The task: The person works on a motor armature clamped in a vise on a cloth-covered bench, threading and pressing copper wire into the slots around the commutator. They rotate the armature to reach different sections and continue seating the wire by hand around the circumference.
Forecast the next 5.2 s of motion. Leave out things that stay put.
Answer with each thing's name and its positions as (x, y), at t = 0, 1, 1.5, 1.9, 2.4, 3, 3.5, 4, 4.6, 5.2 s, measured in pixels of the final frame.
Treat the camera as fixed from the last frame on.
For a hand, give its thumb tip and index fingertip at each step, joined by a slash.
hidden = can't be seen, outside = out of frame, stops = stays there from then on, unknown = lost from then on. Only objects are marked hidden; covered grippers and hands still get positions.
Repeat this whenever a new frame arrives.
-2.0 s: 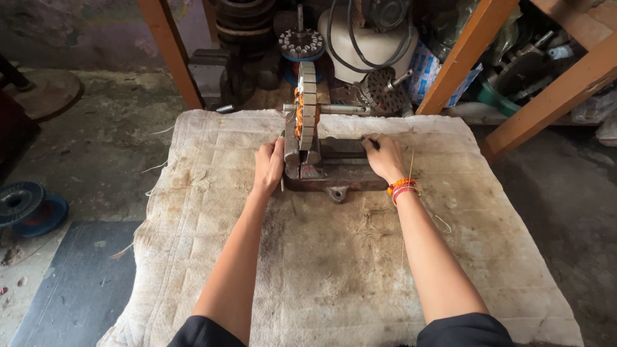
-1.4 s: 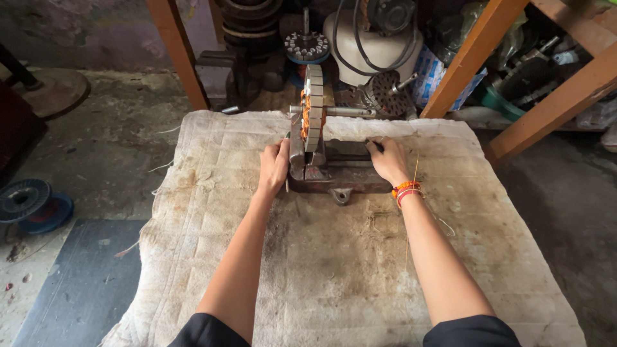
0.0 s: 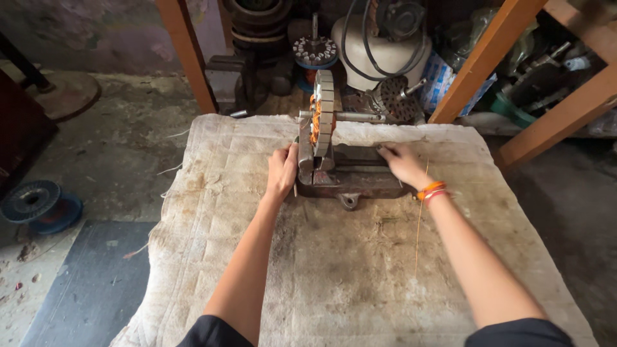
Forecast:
thin copper wire: (419, 222) (344, 120) (361, 119) (354, 109) (345, 97) (352, 100) (341, 126) (346, 116) (346, 110) (345, 109)
left hand: (294, 143)/(298, 151) (305, 111)/(298, 66) (343, 122)/(342, 117) (338, 93)/(338, 90) (348, 89)/(349, 83) (351, 91)/(353, 82) (302, 124)/(308, 104) (347, 119)/(351, 79) (348, 114)/(360, 99) (342, 105)/(354, 93)
right hand: (380, 144)/(378, 145) (348, 121)/(342, 117) (366, 120)/(364, 117) (350, 134)/(354, 117) (341, 112)/(338, 106) (349, 113)/(345, 115) (356, 128)/(351, 126) (351, 119)/(349, 114) (347, 116)/(345, 101) (346, 113)/(345, 111)

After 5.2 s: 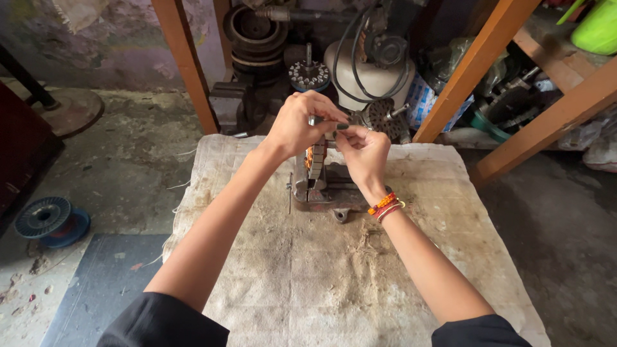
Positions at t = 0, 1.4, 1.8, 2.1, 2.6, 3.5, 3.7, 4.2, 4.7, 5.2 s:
thin copper wire: (336, 131) (341, 145) (346, 145) (358, 144) (366, 121) (332, 133) (333, 132) (302, 132) (314, 150) (340, 148)
left hand: (333, 128)/(344, 118) (299, 147)/(303, 140) (297, 149)/(302, 136) (305, 132)/(309, 114) (351, 134)/(354, 123) (313, 118)/(314, 114) (304, 123)/(305, 118) (294, 129)/(292, 128) (292, 141)/(292, 135) (296, 147)/(296, 142)
right hand: (338, 134)/(337, 131) (358, 140)/(345, 143) (364, 144)/(352, 146) (374, 139)/(361, 139) (370, 127)/(370, 109) (338, 141)/(336, 137) (338, 135)/(335, 133) (333, 136)/(328, 133) (332, 180)/(327, 155) (358, 150)/(352, 142)

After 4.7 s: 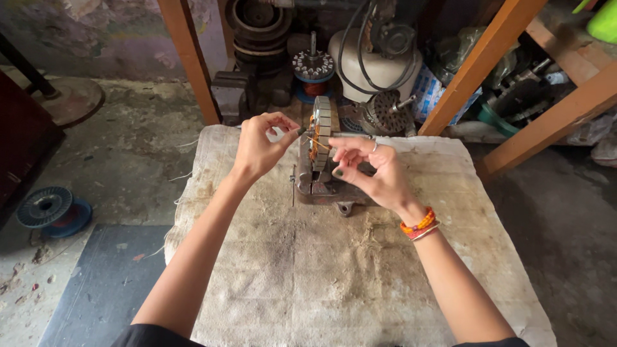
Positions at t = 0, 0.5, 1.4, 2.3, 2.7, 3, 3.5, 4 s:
thin copper wire: (318, 142) (345, 140) (357, 143) (377, 134) (365, 132) (365, 119) (337, 121) (309, 122)
left hand: (295, 132)/(295, 126) (299, 138)/(300, 133) (303, 139)/(305, 132) (361, 148)/(358, 128) (360, 123)/(363, 118) (357, 119)/(360, 110) (318, 111)/(319, 100) (303, 121)/(306, 115)
right hand: (337, 172)/(331, 147) (362, 142)/(357, 134) (382, 146)/(376, 137) (387, 135)/(385, 128) (366, 137)/(371, 116) (349, 124)/(350, 110) (343, 129)/(342, 126) (340, 135)/(341, 119)

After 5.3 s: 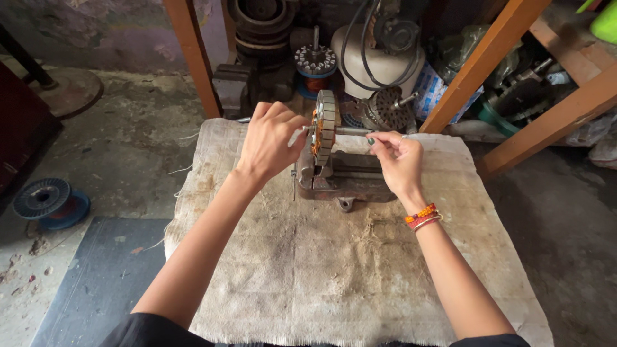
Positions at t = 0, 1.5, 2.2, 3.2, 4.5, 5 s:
thin copper wire: (355, 137) (379, 131) (360, 120) (337, 120) (353, 133) (359, 138)
left hand: (301, 132)/(305, 123) (354, 132)/(358, 108) (370, 114)/(371, 108) (307, 109)/(309, 105) (304, 133)/(312, 126) (303, 129)/(310, 114)
right hand: (374, 142)/(368, 136) (394, 129)/(391, 125) (353, 129)/(351, 125) (342, 125)/(340, 120) (371, 136)/(367, 132) (379, 143)/(377, 137)

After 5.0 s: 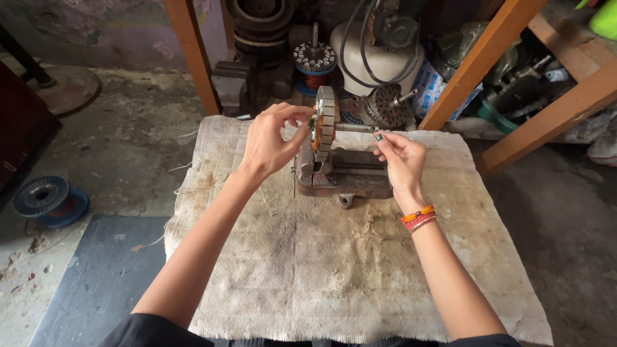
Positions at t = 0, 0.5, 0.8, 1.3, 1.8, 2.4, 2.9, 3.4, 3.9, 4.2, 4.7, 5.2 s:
thin copper wire: (359, 135) (362, 138) (366, 138) (370, 133) (380, 101) (347, 106) (335, 110) (306, 115) (345, 129) (352, 130) (361, 144) (370, 144)
left hand: (303, 126)/(310, 111) (311, 128)/(316, 108) (310, 130)/(313, 107) (331, 118)/(334, 95) (372, 102)/(378, 97) (342, 95)/(344, 92) (307, 94)/(304, 94) (297, 114)/(294, 112) (301, 125)/(301, 118) (304, 128)/(308, 118) (301, 129)/(306, 107) (307, 125)/(306, 102)
right hand: (379, 140)/(377, 134) (388, 142)/(385, 136) (393, 141)/(390, 136) (392, 133)/(388, 128) (379, 107)/(382, 97) (352, 116)/(351, 109) (345, 116)/(343, 112) (346, 146)/(345, 122) (363, 133)/(360, 127) (369, 131)/(366, 126) (387, 143)/(384, 140) (397, 144)/(394, 140)

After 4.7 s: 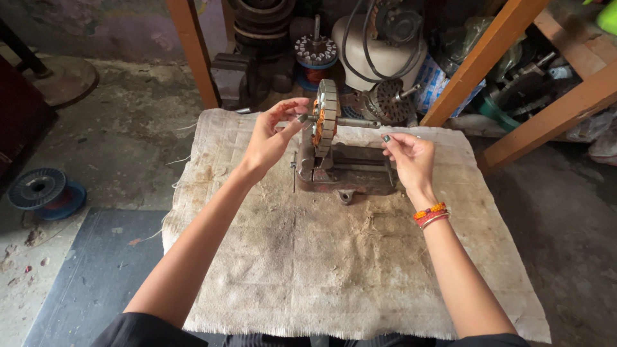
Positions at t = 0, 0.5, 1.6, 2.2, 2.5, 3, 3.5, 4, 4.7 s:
thin copper wire: (362, 140) (371, 140) (360, 100) (338, 106) (314, 106) (341, 122) (346, 123) (353, 125) (366, 137)
left hand: (301, 123)/(306, 101) (307, 120)/(307, 96) (362, 91)/(362, 86) (314, 96)/(317, 91) (307, 106)/(310, 100) (305, 116)/(308, 108) (304, 123)/(305, 116) (305, 124)/(312, 114) (303, 110)/(309, 95)
right hand: (388, 139)/(385, 136) (398, 140)/(395, 136) (352, 107)/(355, 104) (347, 112)/(345, 108) (346, 126)/(348, 103) (353, 131)/(349, 124) (356, 128)/(354, 122) (369, 130)/(366, 125) (395, 137)/(390, 133)

